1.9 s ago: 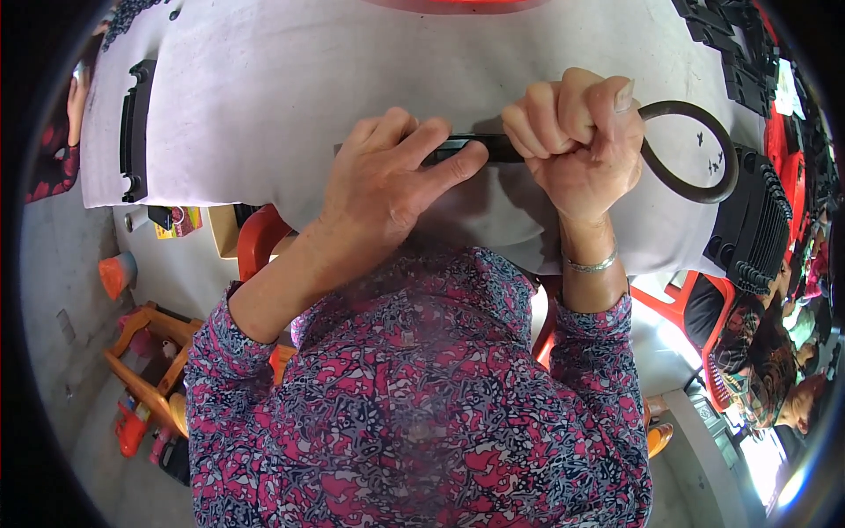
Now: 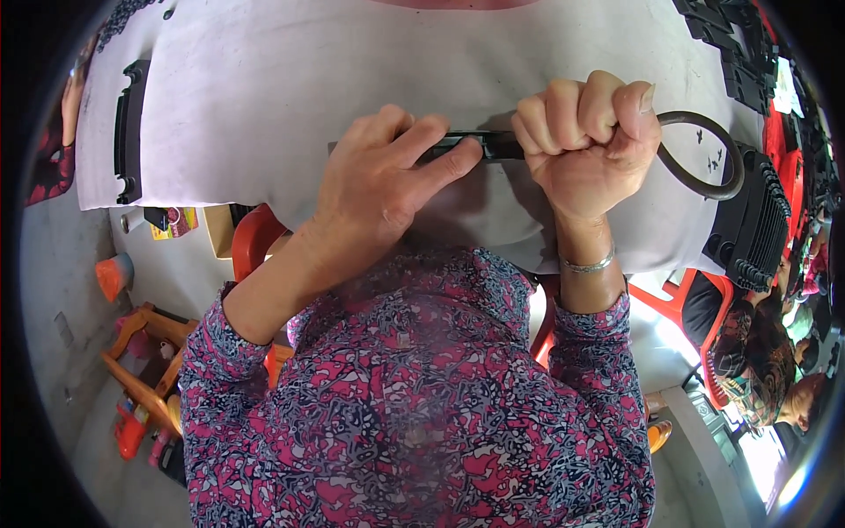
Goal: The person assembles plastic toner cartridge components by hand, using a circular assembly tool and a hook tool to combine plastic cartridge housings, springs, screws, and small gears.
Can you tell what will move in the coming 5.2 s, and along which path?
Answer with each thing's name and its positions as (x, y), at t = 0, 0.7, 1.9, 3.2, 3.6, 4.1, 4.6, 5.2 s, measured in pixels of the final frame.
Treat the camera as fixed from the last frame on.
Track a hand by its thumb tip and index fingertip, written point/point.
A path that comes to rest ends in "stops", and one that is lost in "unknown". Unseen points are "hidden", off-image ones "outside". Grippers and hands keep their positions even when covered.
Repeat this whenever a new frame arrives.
metal rod tool with ring handle: (631, 132) (630, 128) (628, 126) (726, 208) (696, 209) (677, 123) (635, 111) (616, 124)
long black plastic housing: (452, 147) (447, 148) (446, 148) (448, 134) (433, 132) (431, 142) (426, 153) (438, 148)
left hand: (426, 176)/(468, 148) (429, 178)/(469, 147) (429, 180)/(470, 149) (419, 123)/(458, 110) (457, 131)/(483, 126) (424, 172)/(426, 111) (407, 169)/(421, 129) (417, 176)/(447, 155)
right hand: (647, 74)/(599, 142) (651, 73)/(603, 137) (641, 71)/(596, 131) (754, 171)/(720, 204) (772, 240)/(697, 202) (775, 118)/(694, 146) (705, 67)/(654, 139) (678, 75)/(628, 144)

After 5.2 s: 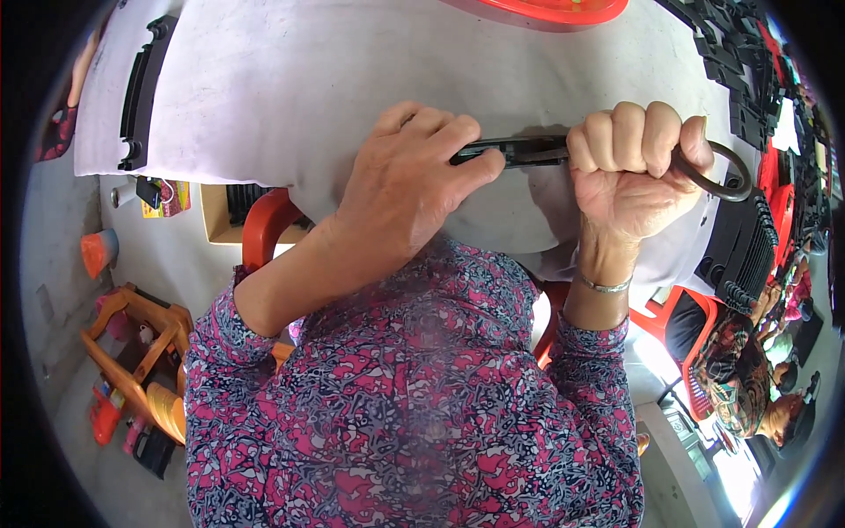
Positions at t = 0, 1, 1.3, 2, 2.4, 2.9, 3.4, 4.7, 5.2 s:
metal rod tool with ring handle: (647, 154) (633, 156) (632, 156) (630, 157) (622, 158) (695, 151) (637, 135) stops
long black plastic housing: (478, 152) (482, 155) (482, 154) (479, 156) (477, 161) (487, 157) (469, 156) (456, 148) (474, 156)
left hand: (453, 176)/(487, 161) (459, 182)/(495, 167) (458, 178)/(493, 165) (457, 181)/(493, 165) (459, 185)/(497, 167) (462, 179)/(497, 140) (441, 170)/(454, 140) (457, 165)/(464, 131) (464, 163)/(464, 143)
right hand: (704, 121)/(655, 173) (686, 121)/(640, 176) unknown

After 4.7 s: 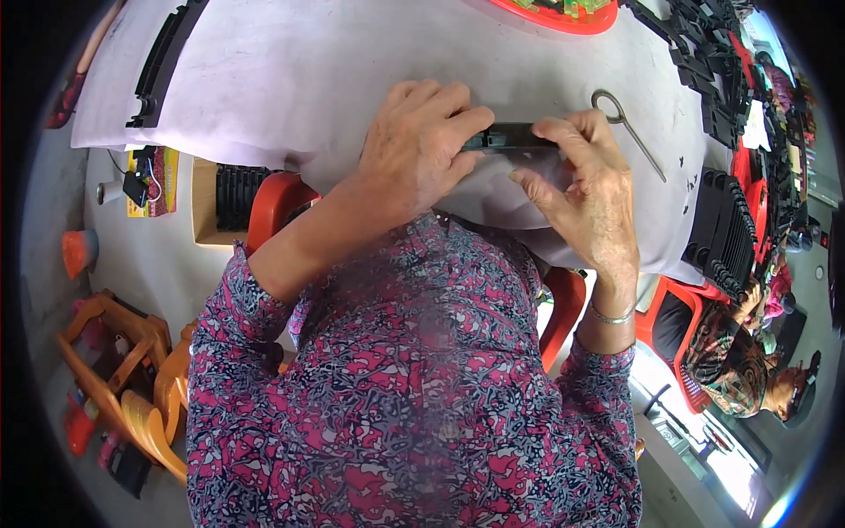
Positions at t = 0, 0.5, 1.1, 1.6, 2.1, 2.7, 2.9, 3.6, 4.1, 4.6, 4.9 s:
long black plastic housing: (478, 137) (490, 148) (458, 119) (195, 47) (175, 57) stops
long black plastic housing: hidden (650, 21) (650, 21) (650, 21) (650, 21) (655, 24) (651, 27) (748, 88) (545, 94) (553, 99) (527, 102)
left hand: (475, 156)/(486, 123) (479, 157)/(482, 137) (446, 135)/(447, 105) (205, 78)/(180, 70) (173, 92)/(138, 77) (319, 80)/(315, 52) (321, 81)/(317, 54) (355, 84)/(351, 43) (506, 122)/(515, 67) (507, 146)/(518, 91) (500, 163)/(516, 95)
right hand: (527, 173)/(542, 131) (506, 169)/(503, 158) (497, 170)/(481, 147) (492, 164)/(489, 153) (557, 122)/(560, 111) (636, 28)/(650, 3) (623, 21)/outside (770, 90)/(766, 86) (622, 99)/(616, 101) (516, 107)/(512, 102) (513, 122)/(500, 116)

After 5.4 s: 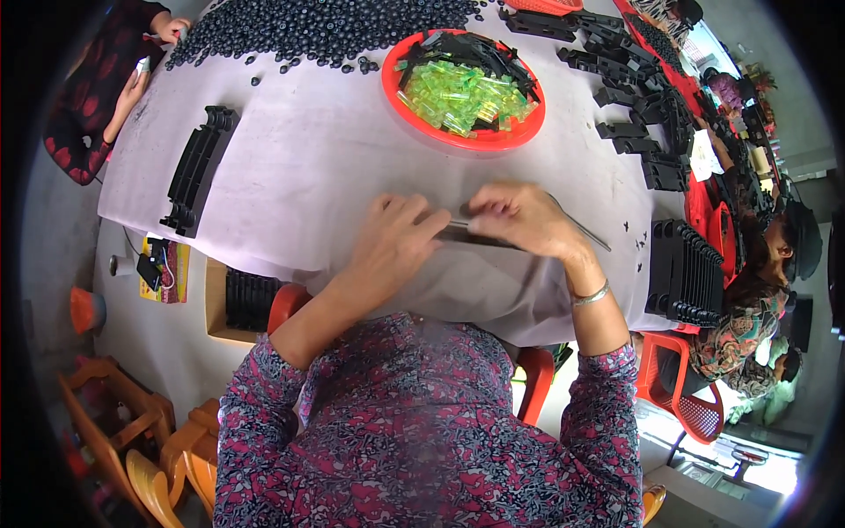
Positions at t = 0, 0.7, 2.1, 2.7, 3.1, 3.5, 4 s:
long black plastic housing: (456, 227) (451, 229) (448, 236) (451, 232) (448, 233) (451, 234) (440, 234)
left hand: (434, 246)/(444, 219) (441, 242)/(447, 215) (448, 244)/(448, 221) (450, 233)/(450, 224) (448, 233)/(448, 221) (442, 235)/(448, 214) (424, 255)/(432, 219)
right hand: (475, 217)/(478, 210) (503, 105)/(509, 101) (475, 235)/(481, 232) (468, 233)/(471, 230) (473, 254)/(465, 235) (475, 252)/(469, 231) (449, 258)/(447, 246)

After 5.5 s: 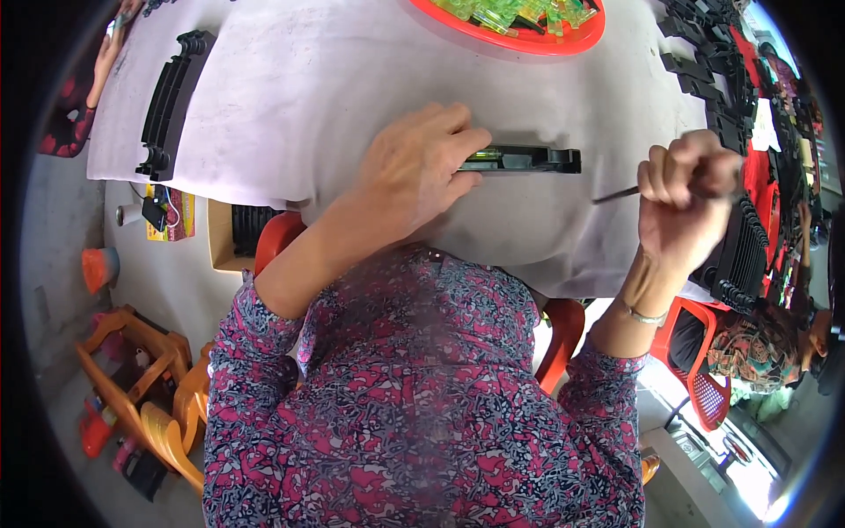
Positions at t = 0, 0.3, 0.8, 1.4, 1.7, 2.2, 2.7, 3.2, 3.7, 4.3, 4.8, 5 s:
metal rod tool with ring handle: (680, 182) (620, 138) (596, 137) (576, 135) (561, 133) (547, 103) (613, 154) (606, 157) stops
small flat black plastic cover: hidden hidden hidden hidden hidden hidden hidden hidden hidden (556, 76) (494, 163) (500, 164)
left hand: (474, 177)/(481, 142) (483, 180)/(487, 143) (486, 186)/(490, 146) (475, 183)/(485, 152) (476, 181)/(485, 153) (481, 181)/(487, 149) (449, 140)/(446, 107) (390, 62)/(381, 99) (406, 69)/(382, 110) (434, 107)/(411, 105) (457, 179)/(461, 141) (459, 177)/(464, 143)
right hand: (699, 142)/(665, 147) (711, 114)/(642, 148) (659, 85)/(617, 146) (644, 76)/(612, 139) (625, 72)/(595, 138) (603, 72)/(571, 119) (594, 132)/(602, 152) (568, 56)/(565, 53) (541, 40)/(545, 35) (568, 88)/(579, 91) (513, 155)/(515, 152) (519, 151)/(523, 148)

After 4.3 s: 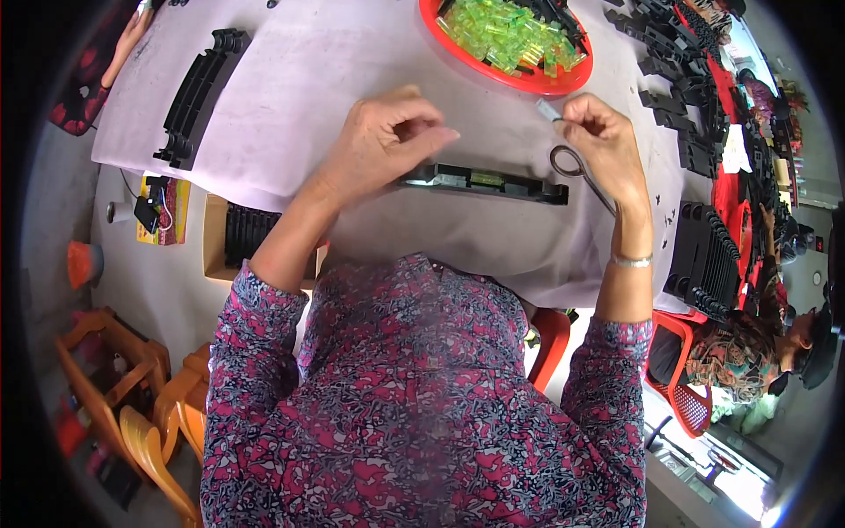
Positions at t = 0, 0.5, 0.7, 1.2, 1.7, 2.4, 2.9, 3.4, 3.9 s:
small flat black plastic cover: (549, 112) (494, 186) (499, 186) (501, 186) (501, 188) stops
left hand: (449, 134)/(429, 130) (462, 198)/(467, 165) (464, 197)/(470, 167) (469, 200)/(474, 174) (465, 206)/(478, 180) (454, 208)/(475, 194) (451, 212)/(477, 193) (460, 216)/(476, 194) (458, 214)/(478, 194)
right hand: (559, 123)/(568, 125) (511, 179)/(512, 177) (515, 176)/(519, 173) (520, 179)/(526, 180) (522, 181)/(531, 179) (520, 194)/(528, 184) (493, 211)/(498, 195) (490, 219)/(507, 195) (495, 213)/(520, 189)

